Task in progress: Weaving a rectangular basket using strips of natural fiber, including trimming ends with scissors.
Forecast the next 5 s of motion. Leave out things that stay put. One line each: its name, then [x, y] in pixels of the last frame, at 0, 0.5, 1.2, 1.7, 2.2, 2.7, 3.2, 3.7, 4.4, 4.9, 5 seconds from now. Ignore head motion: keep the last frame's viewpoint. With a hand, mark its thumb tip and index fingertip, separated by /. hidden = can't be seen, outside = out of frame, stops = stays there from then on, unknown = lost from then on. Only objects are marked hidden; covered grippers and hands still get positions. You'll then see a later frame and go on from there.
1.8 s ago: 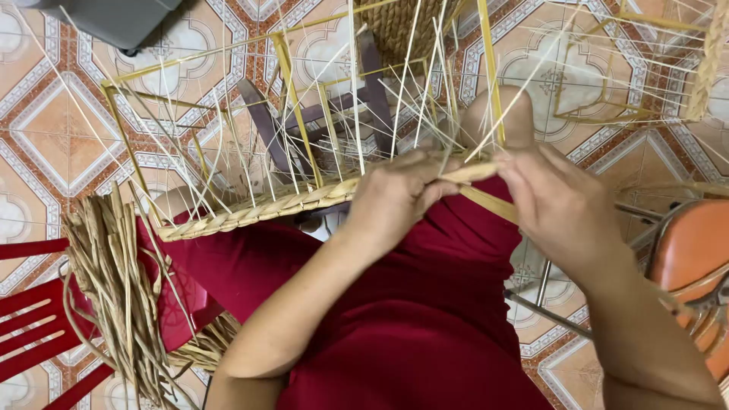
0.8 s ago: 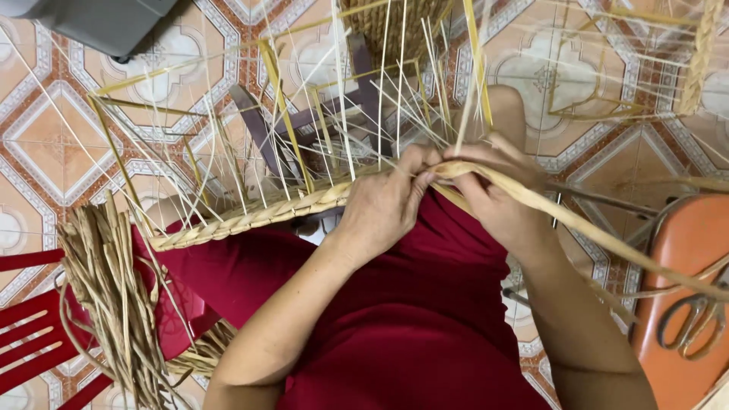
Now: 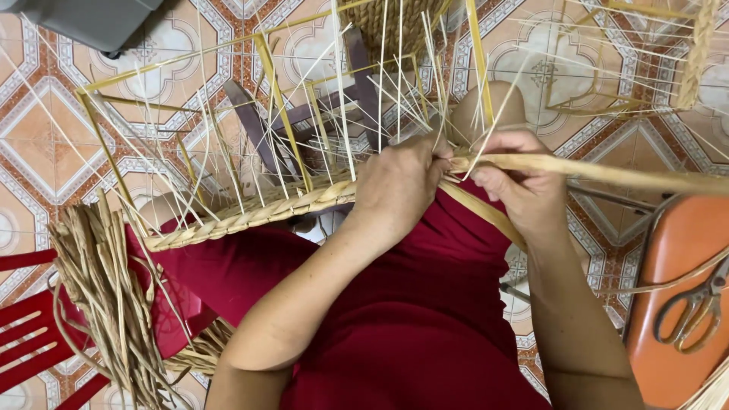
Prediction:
unfinished basket on yellow wire frame: [287, 139] [295, 135] [306, 127] [296, 132] [301, 126] [300, 127] [304, 128] stops
left hand: [446, 162]/[442, 158] [471, 189]/[459, 160] [474, 174]/[468, 157] [449, 161]/[449, 158] [466, 156]/[469, 152] [473, 158]/[469, 153] [475, 154]/[478, 149] [488, 160]/[483, 150] [475, 154]/[469, 150] [476, 152]/[469, 148] [478, 159]/[471, 152]
right hand: [477, 170]/[486, 148] [497, 150]/[511, 146] [501, 164]/[505, 152] [501, 138]/[494, 136] [508, 158]/[526, 132] [506, 151]/[518, 144] [518, 205]/[537, 190] [516, 142]/[522, 130] [498, 174]/[503, 170] [500, 178]/[502, 167] [497, 160]/[500, 151]

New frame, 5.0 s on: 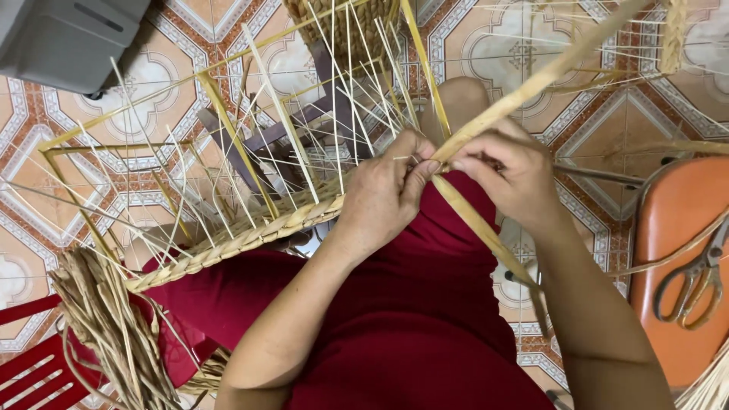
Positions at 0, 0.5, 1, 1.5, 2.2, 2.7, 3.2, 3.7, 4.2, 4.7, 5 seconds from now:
unfinished basket on yellow wire frame: [256, 156] [251, 158] [250, 160] [252, 161] [249, 162] [256, 160] [250, 151] [145, 202] [131, 189] [223, 224] [247, 235]
left hand: [435, 163]/[426, 156] [436, 163]/[430, 167] [438, 160]/[429, 153] [435, 159]/[435, 147] [419, 181]/[443, 131] [442, 159]/[443, 139] [449, 129]/[437, 98] outside/[2, 96] outside [135, 377]/[110, 374] [166, 386]/[145, 385]
right hand: [456, 159]/[457, 150] [464, 151]/[461, 105] [442, 119]/[444, 97] [468, 139]/[462, 109] [537, 135]/[531, 127] [472, 142]/[471, 130] [488, 144]/[486, 128] [451, 49]/[400, 19] [435, 65]/[437, 41] [402, 205]/[410, 191] [424, 222]/[428, 204]

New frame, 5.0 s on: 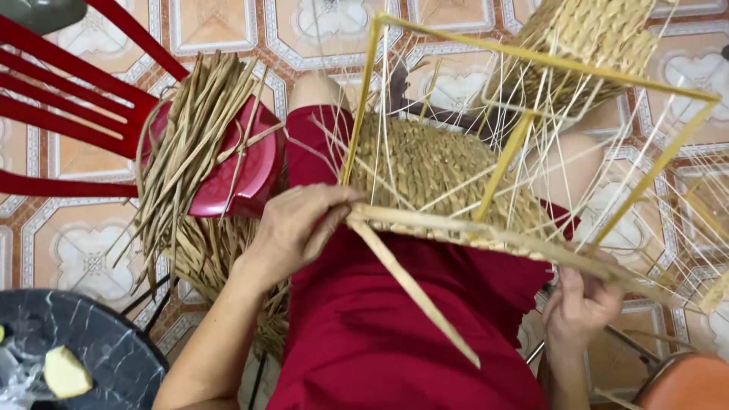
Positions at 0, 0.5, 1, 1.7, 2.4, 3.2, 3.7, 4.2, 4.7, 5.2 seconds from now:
unfinished basket on yellow wire frame: [484, 165] [463, 155] [458, 152] [452, 148] [453, 158] [460, 153] [471, 150] [458, 150] [455, 148] [448, 145]
left hand: [347, 208]/[352, 192] [337, 207]/[345, 188] [352, 222]/[351, 208] [354, 204]/[349, 199] [357, 208]/[363, 206] [372, 217]/[371, 208] [374, 221]/[375, 215] [381, 215]/[377, 207] [379, 214]/[383, 209] [397, 239]/[400, 220]
right hand: [570, 264]/[589, 254] [543, 251]/[557, 249] [435, 256]/[425, 241] [407, 236]/[404, 205] [419, 254]/[412, 245] [394, 217]/[393, 200] [388, 225]/[389, 203] [395, 238]/[398, 231] [423, 236]/[430, 228] [441, 242]/[442, 223]

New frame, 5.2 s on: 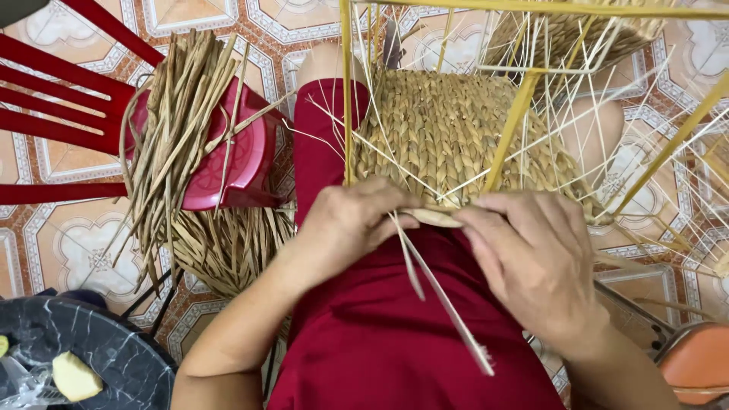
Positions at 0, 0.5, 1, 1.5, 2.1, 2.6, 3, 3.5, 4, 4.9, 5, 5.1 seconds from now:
unfinished basket on yellow wire frame: [478, 120] [490, 126] [490, 121] [488, 117] [492, 117] [488, 120] [493, 120] [496, 119] [499, 123] [460, 135] [459, 135] [453, 131]
left hand: [417, 227]/[421, 206] [404, 201]/[403, 194] [424, 196]/[426, 191] [402, 226]/[380, 212] [442, 225]/[442, 211] [431, 212]/[433, 199] [437, 205]/[429, 199] [428, 205]/[430, 195] [428, 203]/[432, 196] [439, 208]/[440, 198] [439, 202]/[434, 196] [426, 195]/[417, 194]
right hand: [466, 230]/[469, 210] [433, 201]/[432, 190] [485, 224]/[507, 210] [489, 224]/[523, 220] [491, 252]/[484, 220] [438, 209]/[447, 184] [469, 189]/[492, 171] [456, 203]/[475, 188] [442, 201]/[446, 183] [469, 232]/[479, 213] [472, 225]/[478, 218] [472, 227]/[478, 219]

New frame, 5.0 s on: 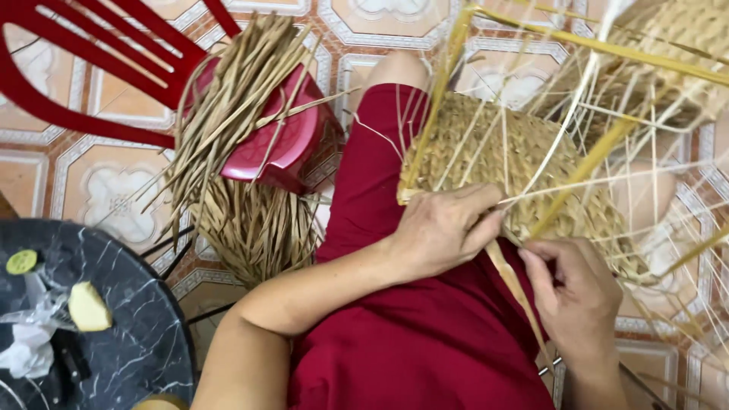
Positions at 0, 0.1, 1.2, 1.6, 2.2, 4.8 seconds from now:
unfinished basket on yellow wire frame: [541, 159] [533, 156] [577, 158] [634, 140] [604, 157] hidden
long dried fiber strip: hidden hidden hidden [516, 255] [686, 331] [581, 170]
left hand: [505, 218]/[502, 211] [491, 209]/[482, 207] [222, 65]/[227, 65] [403, 217]/[411, 212] [456, 157]/[461, 129] unknown
right hand: [525, 250]/[534, 244] [523, 252]/[531, 246] [598, 273]/[595, 260] [563, 309]/[594, 222] outside [643, 90]/[633, 86]

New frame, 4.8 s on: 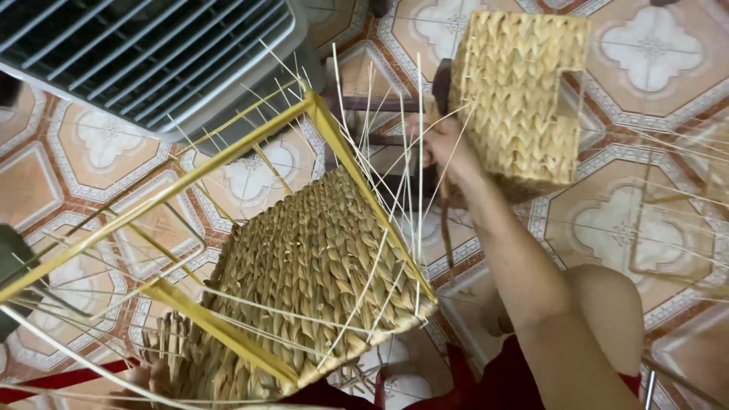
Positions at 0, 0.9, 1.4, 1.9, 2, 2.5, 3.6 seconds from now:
unfinished basket on yellow wire frame: hidden hidden [264, 297] [193, 337] [194, 329] [252, 290] [281, 316]
finished woven basket: [522, 102] [508, 160] [459, 228] [438, 215] [443, 204] [424, 230] [400, 185]
long dried fiber strip: [445, 216] [495, 269] [546, 319] [535, 322] [555, 304] [512, 322] hidden
small dark purple stool: [382, 125] [396, 189] stops
right hand: [421, 126]/[417, 123] [548, 188]/[565, 166] [526, 225]/[520, 200] [518, 218]/[512, 192] [535, 220]/[529, 196] [510, 225]/[504, 219] [471, 215]/[471, 219]

